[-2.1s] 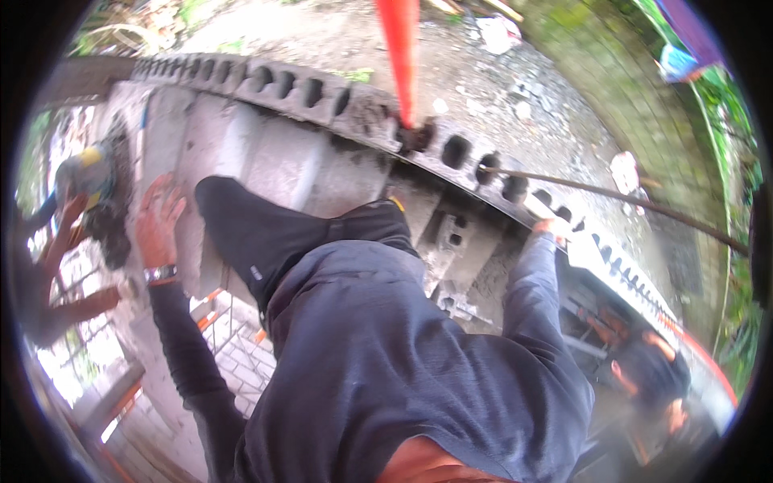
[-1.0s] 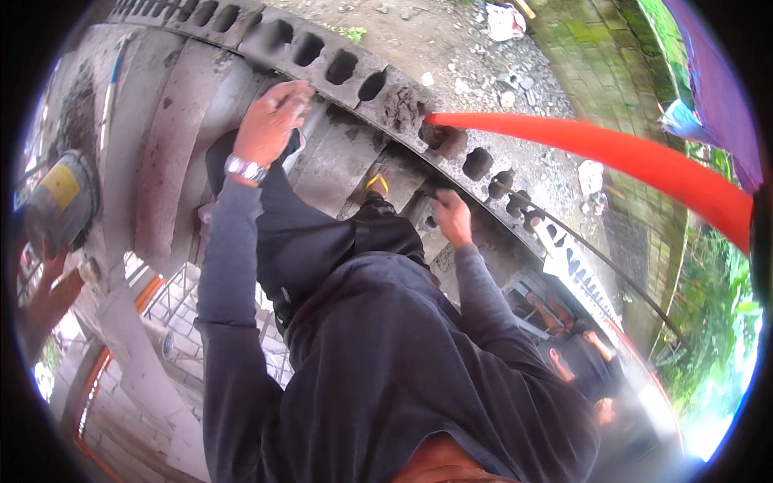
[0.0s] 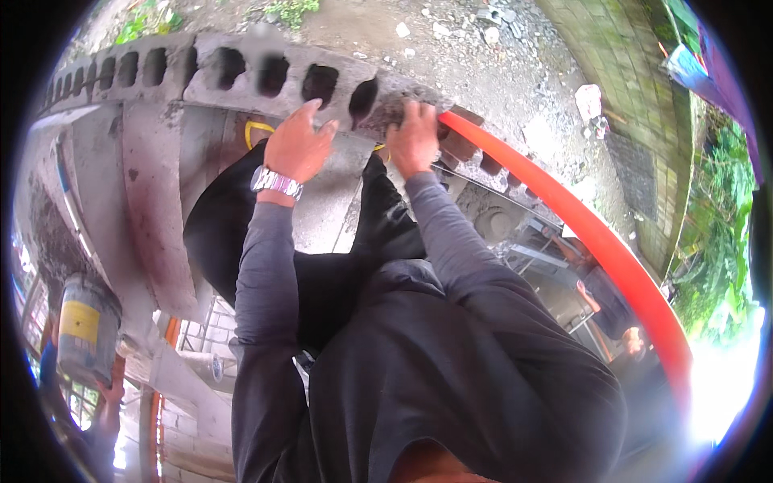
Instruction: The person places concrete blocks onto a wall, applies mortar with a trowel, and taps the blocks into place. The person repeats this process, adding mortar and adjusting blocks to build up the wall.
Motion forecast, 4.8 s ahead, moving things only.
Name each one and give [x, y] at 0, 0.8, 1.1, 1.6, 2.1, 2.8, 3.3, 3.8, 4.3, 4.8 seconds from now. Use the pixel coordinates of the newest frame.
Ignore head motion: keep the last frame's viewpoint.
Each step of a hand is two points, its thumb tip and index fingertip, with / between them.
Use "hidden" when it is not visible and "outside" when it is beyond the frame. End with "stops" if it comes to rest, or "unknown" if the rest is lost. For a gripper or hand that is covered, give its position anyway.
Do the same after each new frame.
short cut concrete block: [389, 111] [389, 111] [406, 109] [404, 106] [402, 104] [407, 105] [416, 103] [413, 101] stops
left hand: [330, 121]/[315, 100] [374, 119]/[365, 111] [389, 132]/[383, 114] [384, 118]/[367, 108] [383, 120]/[364, 115] [389, 121]/[366, 117] [393, 130]/[365, 127] [390, 125]/[364, 121] stops
right hand: [396, 126]/[406, 101] [432, 143]/[441, 134] [415, 131]/[429, 128] [415, 126]/[431, 124] [411, 126]/[431, 124] [417, 130]/[440, 121] [424, 137]/[445, 126] [419, 130]/[438, 121] stops

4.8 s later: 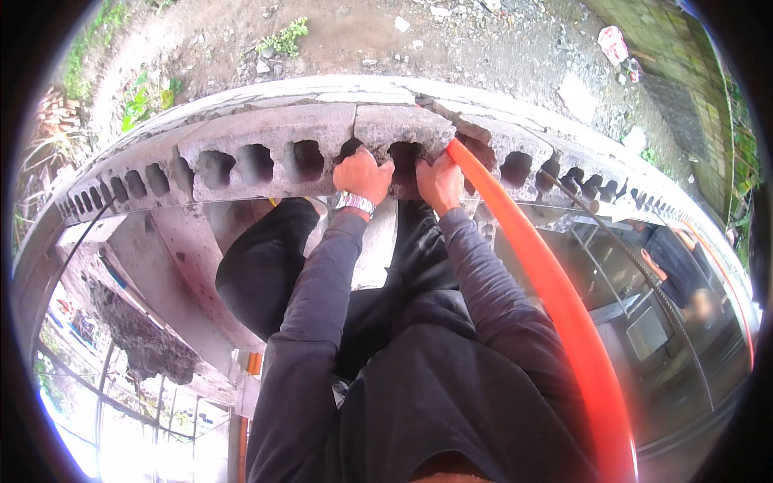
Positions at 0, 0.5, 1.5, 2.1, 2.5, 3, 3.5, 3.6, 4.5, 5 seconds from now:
short cut concrete block: [402, 140] [401, 140] [407, 147] [412, 140] [389, 120] [400, 151] [400, 151] [400, 151] [400, 151] [409, 147]
left hand: [390, 163]/[365, 164] [388, 161]/[363, 162] [393, 156]/[370, 157] [399, 170]/[378, 164] [418, 189]/[404, 164] [345, 197]/[336, 197] [315, 195]/[303, 176] [310, 196]/[297, 175] [343, 196]/[335, 193] [379, 174]/[380, 160]
right hand: [421, 163]/[442, 144] [418, 158]/[442, 145] [421, 156]/[444, 151] [422, 153]/[444, 150] [429, 152]/[442, 147] [420, 160]/[442, 150] [415, 160]/[416, 126] [407, 166]/[403, 135] [441, 173]/[448, 160] [438, 157]/[443, 149]

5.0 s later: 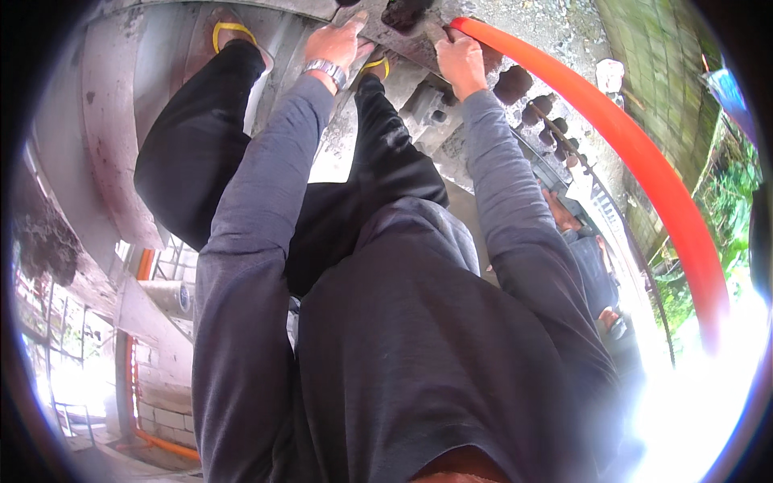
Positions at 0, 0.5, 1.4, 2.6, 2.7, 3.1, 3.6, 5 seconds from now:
short cut concrete block: [405, 19] [409, 15] [406, 10] [427, 19] [418, 17] [409, 16] stops
left hand: [358, 31]/[364, 22] [361, 17]/[355, 17] [356, 12]/[356, 22] [366, 12]/[363, 12] [369, 10]/[363, 7] [366, 13]/[365, 5] [372, 14]/[373, 7] [371, 17]/[363, 4]
right hand: [438, 35]/[441, 35] [440, 36]/[441, 32] [436, 29]/[440, 23] [476, 47]/[460, 69] [459, 40]/[456, 66] [442, 28]/[452, 51] [429, 23]/[434, 40] [428, 56]/[424, 53]

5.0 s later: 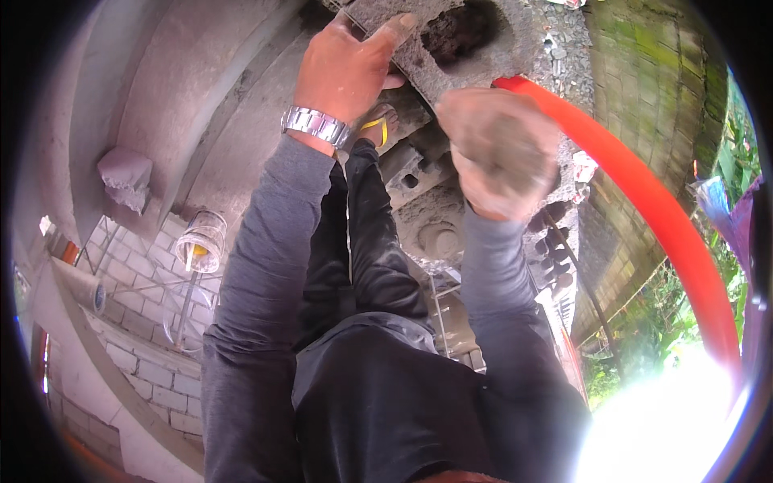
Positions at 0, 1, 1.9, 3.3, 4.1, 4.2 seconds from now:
left hand: [408, 26]/[403, 4] [379, 28]/[380, 24] [360, 117]/[342, 81] [431, 65]/[379, 32] [191, 267]/[188, 261] [183, 276]/[182, 272]
right hand: [488, 120]/[484, 111] [479, 60]/[496, 52] outside outside [408, 316]/[414, 309] [404, 315]/[406, 313]

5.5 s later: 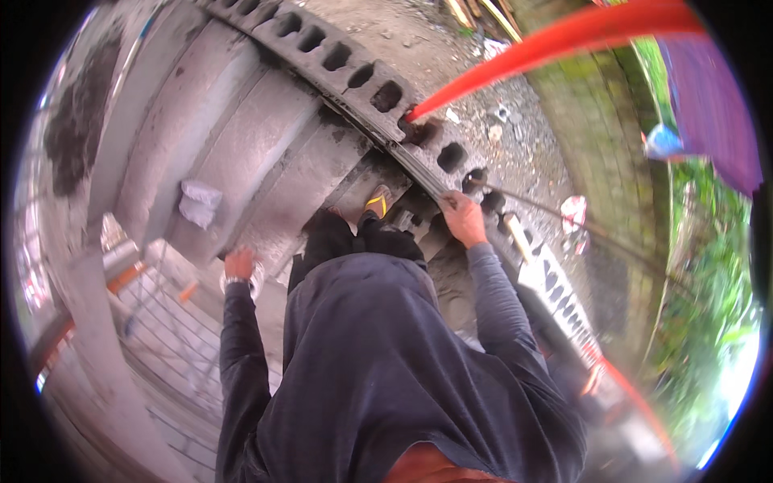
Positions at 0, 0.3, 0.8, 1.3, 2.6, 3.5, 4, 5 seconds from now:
trowel with wooden handle: [527, 260] [527, 260] [527, 260] [527, 260] [288, 92] [337, 120] [364, 142] [400, 150]
left hand: [254, 259]/[254, 257] [298, 175]/[297, 165] [346, 131]/[340, 130] [321, 130]/[332, 129] [307, 129]/[292, 127] [314, 139]/[304, 134] [318, 147]/[311, 137] [334, 146]/[330, 144]
right hand: [442, 202]/[446, 195] [396, 135]/[400, 122] [437, 253]/[440, 251] [527, 267]/[515, 263] [308, 110]/[319, 110] [362, 147]/[371, 145] [388, 172]/[396, 171] [441, 203]/[438, 208]

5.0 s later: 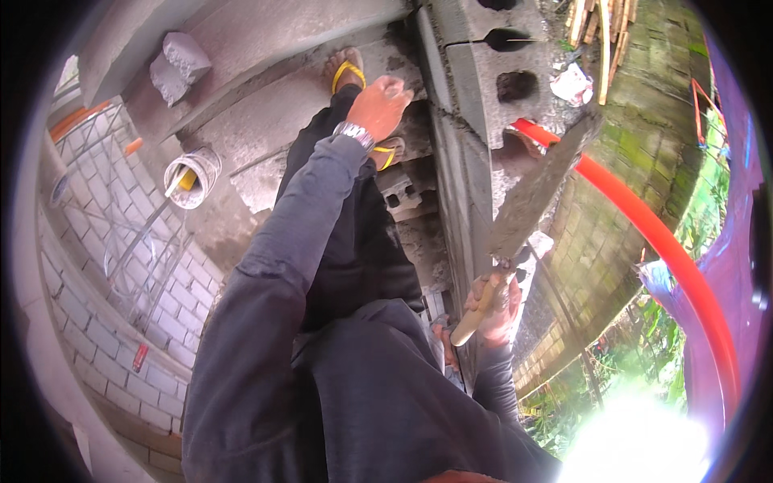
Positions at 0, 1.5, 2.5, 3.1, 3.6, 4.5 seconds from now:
trowel with wooden handle: [525, 217] [630, 70] [523, 90] [524, 81] [524, 91] [524, 50]
left hand: [407, 96]/[399, 86] [449, 74]/[437, 54] [412, 105]/[401, 97] [418, 110]/[406, 100] [417, 113]/[406, 100] [423, 70]/[428, 43]
right hand: [504, 284]/[489, 273] [585, 110]/[588, 102] [558, 88]/[551, 84] [558, 77]/[550, 79] [568, 89]/[562, 85] [565, 46]/[562, 51]

